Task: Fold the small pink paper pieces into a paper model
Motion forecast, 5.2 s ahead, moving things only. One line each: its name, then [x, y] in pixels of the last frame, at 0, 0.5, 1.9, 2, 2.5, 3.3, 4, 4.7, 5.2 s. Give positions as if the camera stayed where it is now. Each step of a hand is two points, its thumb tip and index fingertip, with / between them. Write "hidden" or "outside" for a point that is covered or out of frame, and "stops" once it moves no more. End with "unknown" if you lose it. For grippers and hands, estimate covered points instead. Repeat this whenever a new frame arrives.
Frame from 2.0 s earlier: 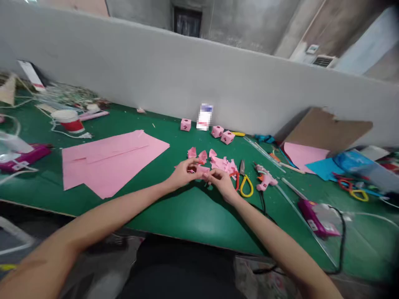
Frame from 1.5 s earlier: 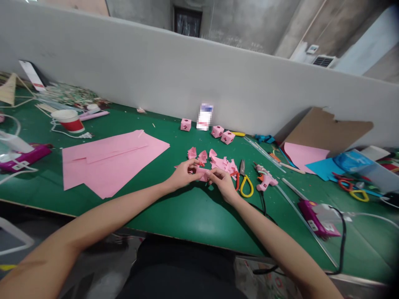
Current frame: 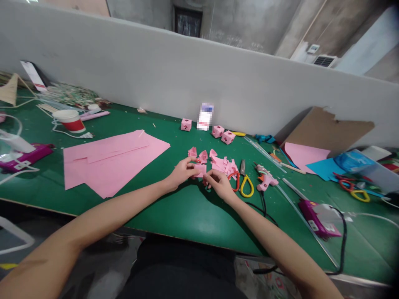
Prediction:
small pink paper piece: [200, 170] [198, 172] [198, 182] [198, 182] [202, 175] [202, 176] [204, 174] stops
right hand: [204, 174]/[204, 180] [204, 174]/[203, 181] [202, 177]/[204, 183] [202, 178]/[204, 183] [207, 171]/[207, 175] [204, 177]/[203, 169] [210, 170]/[210, 165] [207, 172]/[208, 166] [201, 177]/[204, 167]

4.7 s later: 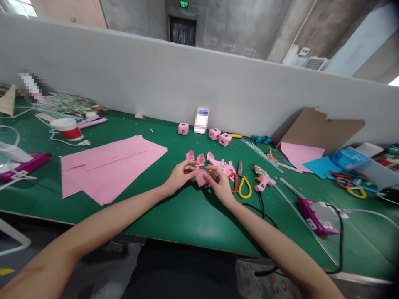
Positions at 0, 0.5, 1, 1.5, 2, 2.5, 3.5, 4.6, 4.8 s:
right hand: [205, 174]/[205, 169] [199, 180]/[202, 170] [201, 179]/[200, 172] [204, 178]/[202, 176] [206, 175]/[204, 176] [207, 172]/[207, 167] unknown

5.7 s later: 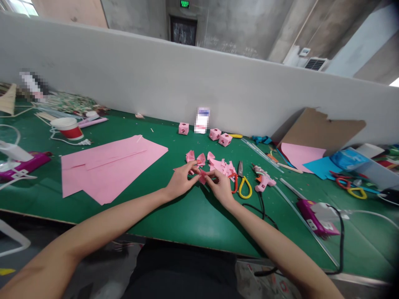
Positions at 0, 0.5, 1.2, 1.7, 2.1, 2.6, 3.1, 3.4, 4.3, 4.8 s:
right hand: [205, 175]/[204, 176] [203, 175]/[204, 179] [203, 176]/[202, 180] [202, 177]/[202, 178] [204, 176]/[202, 177] [202, 177]/[202, 179] [204, 177]/[205, 180] stops

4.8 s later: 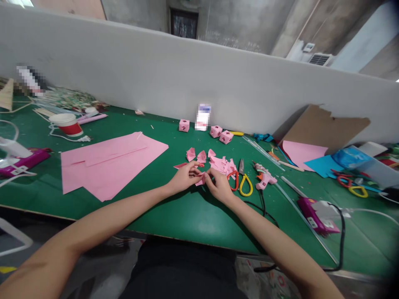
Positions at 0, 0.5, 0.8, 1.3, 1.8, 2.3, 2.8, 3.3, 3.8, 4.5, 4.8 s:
small pink paper piece: [201, 179] [201, 179] [201, 179] [201, 179] [200, 178] [200, 177] [199, 177] [201, 173] [201, 174] [198, 172] [196, 171]
right hand: [205, 175]/[205, 180] [204, 175]/[204, 178] [204, 176]/[206, 180] [206, 174]/[206, 176] [205, 174]/[205, 176] [202, 175]/[205, 182] [201, 176]/[203, 183] [201, 176]/[200, 181] [203, 176]/[203, 182] [200, 179]/[199, 187] [202, 176]/[199, 184]

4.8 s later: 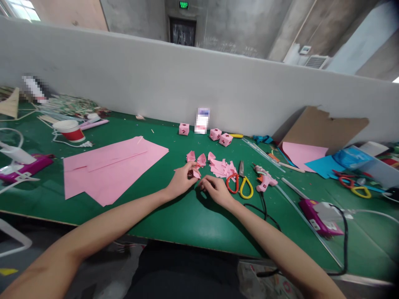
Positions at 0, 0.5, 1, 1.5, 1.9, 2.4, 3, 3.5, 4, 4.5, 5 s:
small pink paper piece: [196, 174] [200, 177] [203, 176] [204, 178] [200, 178] [200, 179] [202, 178] [200, 177] [203, 177] [204, 178] [202, 174]
right hand: [202, 179]/[200, 187] [200, 178]/[201, 176] [204, 177]/[206, 178] [204, 178]/[207, 177] [201, 178]/[201, 181] [203, 177]/[205, 184] [204, 179]/[203, 178] [212, 177]/[213, 178] [204, 179]/[204, 182] [207, 176]/[210, 181] [204, 176]/[203, 174]

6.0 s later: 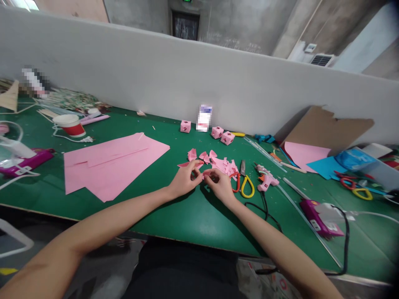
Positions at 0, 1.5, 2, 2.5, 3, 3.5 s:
left hand: [202, 176]/[204, 165] [203, 175]/[204, 164] [197, 164]/[193, 154] [204, 173]/[204, 162] [202, 168]/[199, 160] [203, 170]/[201, 161]
right hand: [205, 176]/[203, 173] [206, 177]/[204, 178] [216, 172]/[216, 173] [207, 174]/[206, 176] [213, 171]/[214, 172] [208, 172]/[207, 172]

